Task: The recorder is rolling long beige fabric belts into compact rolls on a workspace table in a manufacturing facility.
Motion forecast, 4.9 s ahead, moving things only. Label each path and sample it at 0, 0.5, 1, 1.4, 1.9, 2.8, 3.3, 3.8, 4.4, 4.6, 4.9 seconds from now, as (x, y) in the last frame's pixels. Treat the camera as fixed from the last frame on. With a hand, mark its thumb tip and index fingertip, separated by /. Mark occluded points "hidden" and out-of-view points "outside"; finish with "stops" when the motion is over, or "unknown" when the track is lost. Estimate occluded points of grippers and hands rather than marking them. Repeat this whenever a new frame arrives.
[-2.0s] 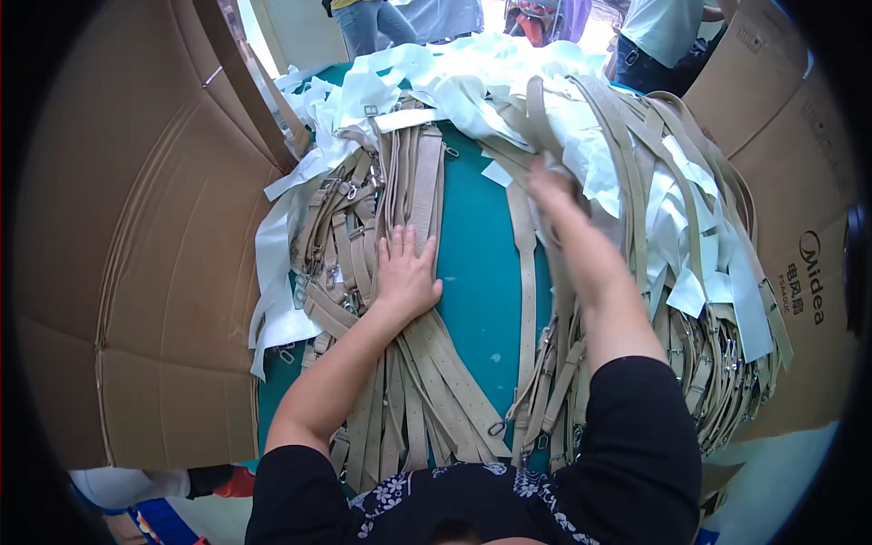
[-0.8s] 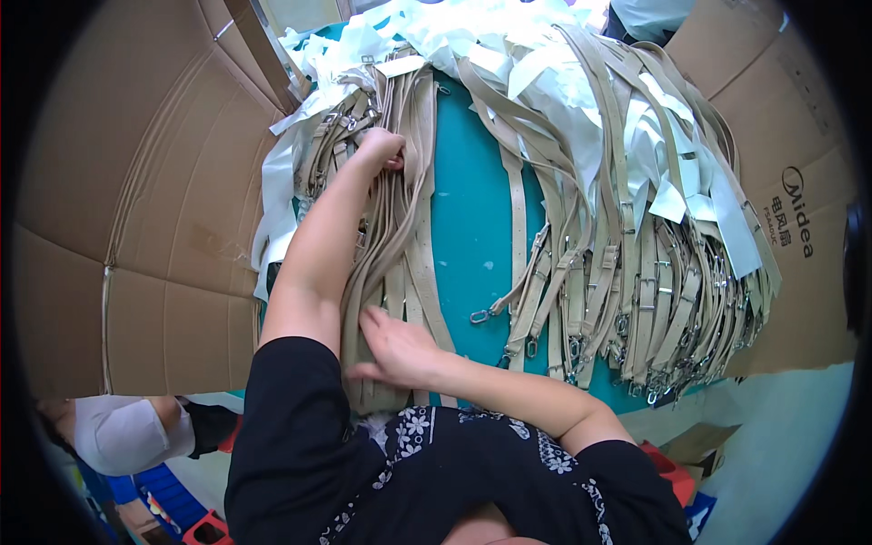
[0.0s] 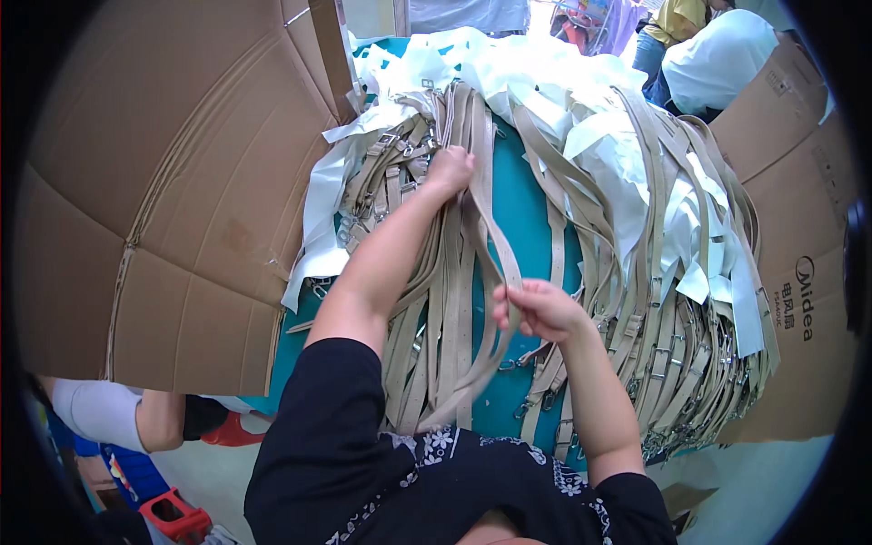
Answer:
long beige belt: (493, 234) (509, 236) (536, 275) (555, 270) (555, 305) (542, 322) (553, 311) (586, 292) (581, 323) (574, 315) (572, 290)
short beige buckle strap with clasp: hidden hidden (415, 159) (467, 393) (475, 383) (503, 373) (505, 380) (496, 393) (488, 416) (485, 415) (497, 402)
bundle of beige belts: (439, 225) (426, 240) stops
left hand: (475, 154)/(468, 158) (369, 121)/(364, 125) (424, 157)/(418, 160) (472, 399)/(473, 360) (483, 367)/(480, 341) (512, 370)/(509, 360) (508, 371)/(510, 366) (493, 393)/(481, 383) (498, 357)/(483, 353) (493, 365)/(479, 359) (501, 379)/(483, 377)
right hand: (516, 281)/(500, 290) (502, 348)/(500, 358) (502, 353)/(492, 353) (552, 303)/(539, 308) (495, 379)/(493, 361) (537, 385)/(520, 360) (517, 379)/(504, 362) (533, 329)/(524, 341) (506, 347)/(505, 360) (505, 344)/(502, 356) (523, 331)/(519, 343)

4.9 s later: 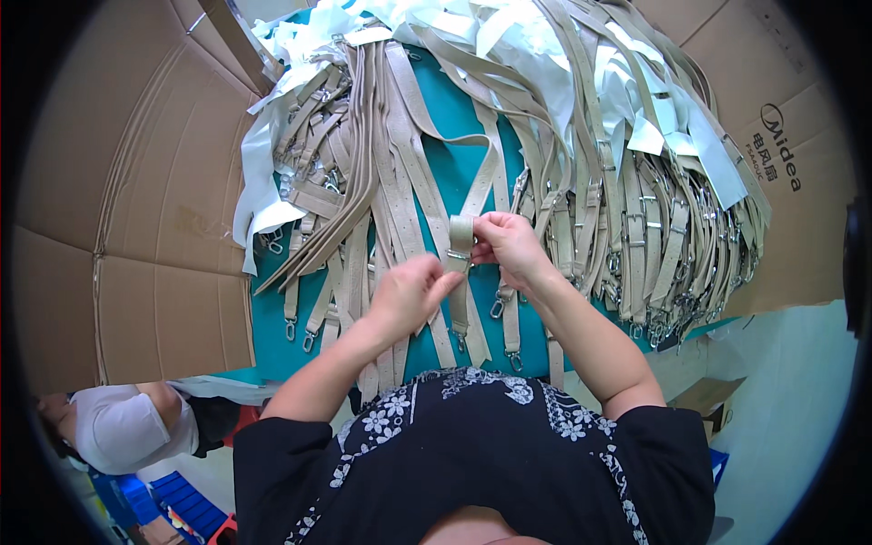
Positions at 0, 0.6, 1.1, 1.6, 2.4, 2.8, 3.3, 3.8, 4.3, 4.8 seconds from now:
long beige belt: (471, 140) (526, 128) (469, 90) (486, 72) (557, 177) stops
short beige buckle strap with clasp: (459, 300) (622, 253) hidden hidden hidden hidden (606, 282) stops
long beige belt: hidden hidden hidden hidden (463, 134) (478, 175) (496, 163) (489, 180) stops
short beige buckle strap with clasp: hidden hidden hidden hidden hidden hidden (324, 95) (338, 139) (429, 287) (459, 273)
bundle of beige belts: (361, 177) (361, 177) (361, 177) (361, 177) (377, 154) (364, 171) stops
left hand: (457, 275)/(439, 278) (496, 269)/(484, 272) (409, 125)/(386, 120) (417, 133)/(398, 119) (391, 118)/(387, 110) (314, 105)/(313, 107) (339, 98)/(337, 94) (332, 105)/(374, 119) (449, 294)/(445, 278) (458, 277)/(457, 257)
right hand: (468, 221)/(468, 235) (587, 208)/(597, 212) (458, 117)/(456, 99) (461, 88)/(471, 83) (458, 130)/(449, 134) (500, 226)/(487, 228) (535, 218)/(516, 222) (509, 245)/(494, 259) (503, 222)/(490, 234) (470, 282)/(466, 255)

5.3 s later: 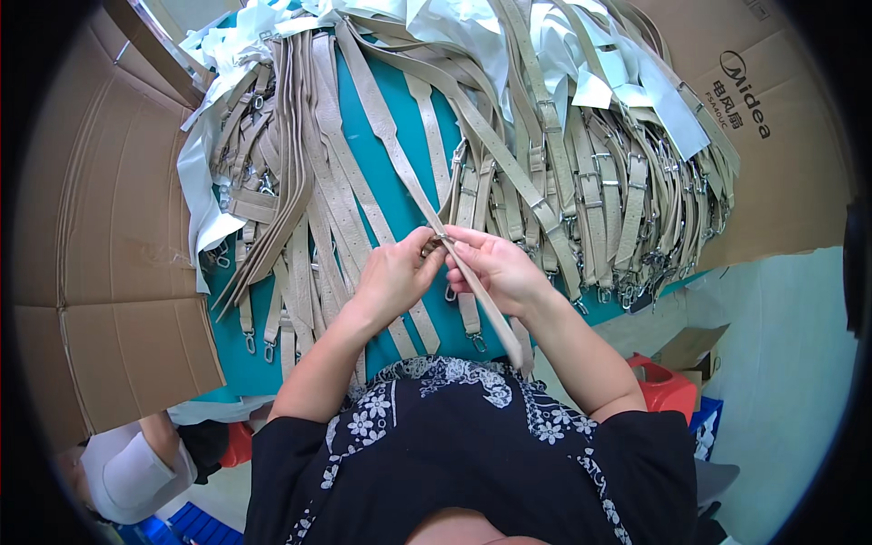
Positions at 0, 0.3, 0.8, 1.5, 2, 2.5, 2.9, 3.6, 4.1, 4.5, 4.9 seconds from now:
long beige belt: (409, 177) (397, 178) (431, 163) (420, 164) (419, 172) (419, 175) (417, 180) (442, 153) (442, 82) (442, 82) hidden
short beige buckle strap with clasp: (436, 247) (436, 247) (423, 309) (425, 299) (437, 295) (425, 305) (424, 309) (530, 240) hidden hidden hidden
bundle of beige belts: (296, 170) (296, 170) (296, 170) (296, 170) (296, 170) (296, 170) (296, 170) (296, 170) (296, 170) (298, 146) (303, 152)
left hand: (439, 254)/(431, 242) (441, 253)/(435, 245) (428, 259)/(436, 254) (433, 307)/(415, 290) (424, 313)/(422, 303) (405, 258)/(389, 255) (410, 275)/(388, 269) (465, 320)/(453, 321) (344, 103)/(335, 97) (321, 96)/(316, 94) (337, 119)/(327, 87)
right hand: (458, 250)/(443, 235) (477, 238)/(448, 242) (441, 241)/(435, 239) (428, 212)/(423, 224) (419, 215)/(423, 229) (408, 227)/(413, 241) (396, 231)/(407, 247) (502, 195)/(510, 209) (388, 120)/(386, 102) (363, 110)/(375, 107) (341, 141)/(349, 139)

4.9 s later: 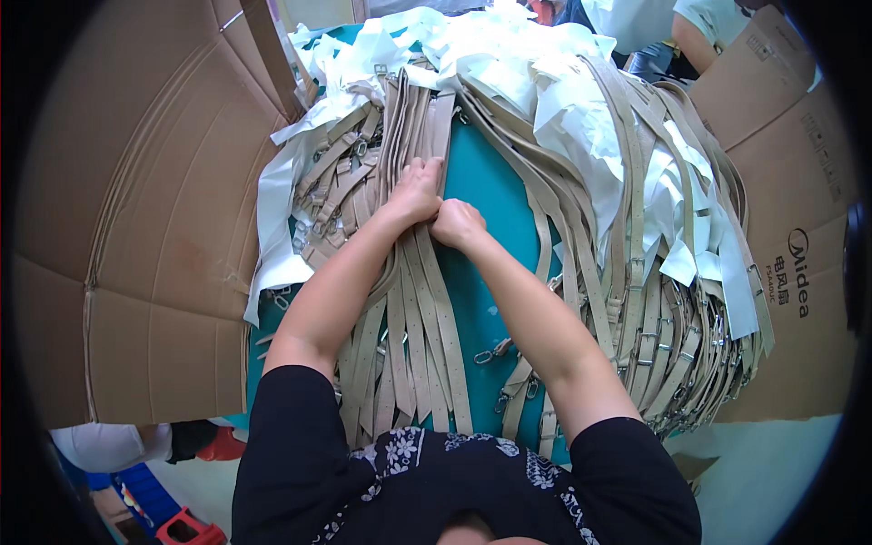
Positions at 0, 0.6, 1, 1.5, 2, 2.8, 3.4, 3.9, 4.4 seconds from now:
long beige belt: (436, 229) (438, 262) (521, 239) (546, 213) (504, 330) (503, 338) (493, 323) (500, 328) (492, 334)
short beige buckle strap with clasp: hidden hidden hidden (329, 218) (348, 370) (471, 424) (458, 386) (472, 376) (471, 373)
left hand: (437, 198)/(436, 160) (421, 211)/(423, 174) (363, 191)/(355, 173) (325, 213)/(342, 196) (334, 332)/(370, 323) (475, 442)/(485, 434) (463, 395)/(480, 381) (478, 379)/(482, 365) (471, 381)/(475, 370)
right hand: (435, 223)/(442, 221) (435, 245)/(430, 250) (520, 228)/(511, 243) (544, 266)/(527, 266) (525, 383)/(515, 400) (526, 288)/(507, 308) (481, 338)/(466, 355) (487, 411)/(481, 354) (483, 401)/(469, 368)

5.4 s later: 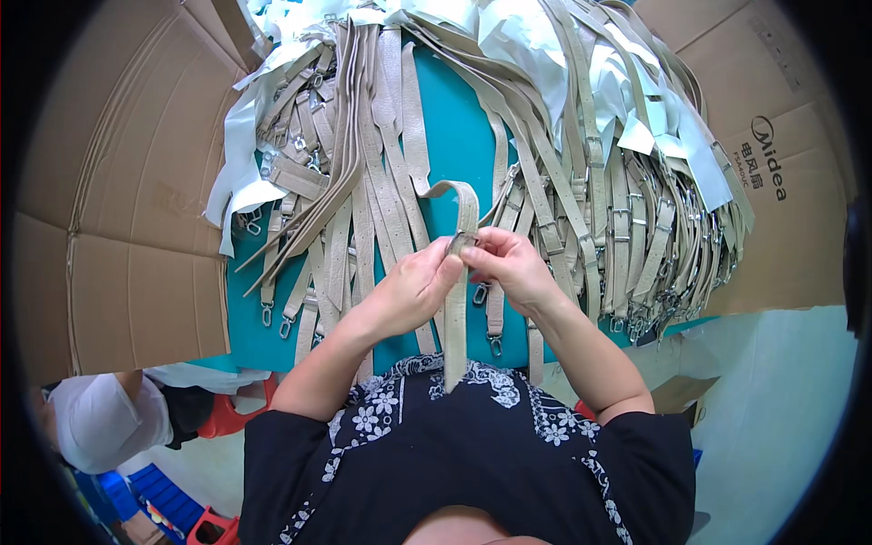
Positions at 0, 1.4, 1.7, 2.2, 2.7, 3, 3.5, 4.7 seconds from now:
long beige belt: (447, 187) (432, 187) (431, 184) (443, 178) (470, 182) (469, 149) (541, 94) (493, 91)
short beige buckle strap with clasp: (452, 259) (427, 314) (429, 314) (474, 270) (557, 304) hidden hidden hidden
long beige belt: hidden hidden hidden hidden hidden hidden (401, 140) (432, 128)
left hand: (468, 264)/(449, 257) (429, 260)/(410, 255) (433, 273)/(419, 262) (478, 298)/(460, 302) (440, 248)/(428, 258) (378, 144)/(373, 149) (405, 107)/(397, 108) (272, 132)/(270, 118)
right hand: (466, 252)/(457, 245) (437, 243)/(438, 254) (440, 243)/(443, 255) (478, 205)/(477, 213) (531, 254)/(549, 246) (431, 104)/(430, 87) (510, 24)/(510, 16) (468, 223)/(456, 224)

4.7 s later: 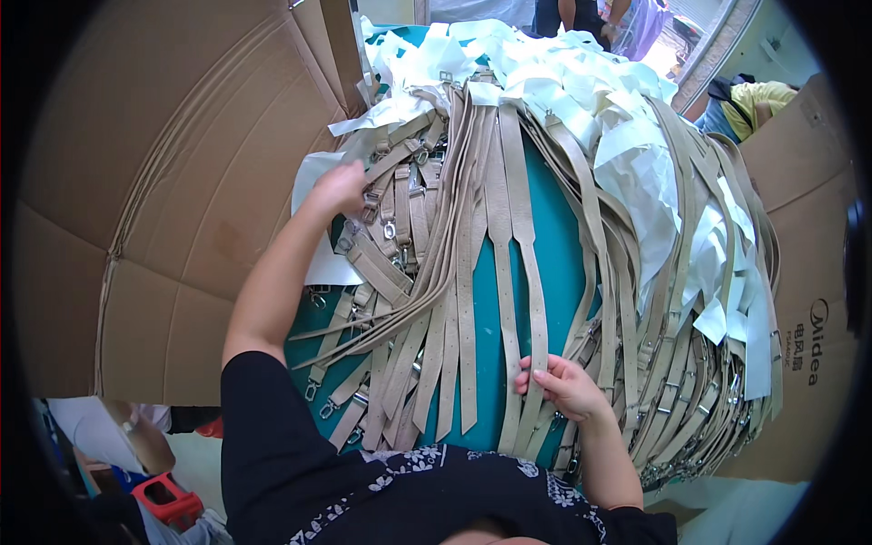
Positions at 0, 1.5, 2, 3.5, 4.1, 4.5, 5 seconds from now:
long beige belt: (529, 259) (550, 327) (545, 328) (530, 343) (524, 347) (558, 318) (568, 303)
short beige buckle strap with clasp: (362, 202) (483, 423) (480, 415) (500, 395) (506, 405) (504, 405) (481, 432)
left hand: (357, 193)/(358, 175) (509, 448)/(491, 416) (506, 438)/(492, 408) (514, 399)/(510, 385) (523, 410)/(507, 406) (517, 406)/(516, 382) (497, 433)/(493, 422)
right hand: (536, 371)/(523, 365) (547, 349)/(534, 351) (520, 365)/(511, 369) (537, 423)/(524, 384) (556, 409)/(523, 395) (526, 397)/(516, 386) (519, 376)/(513, 383)

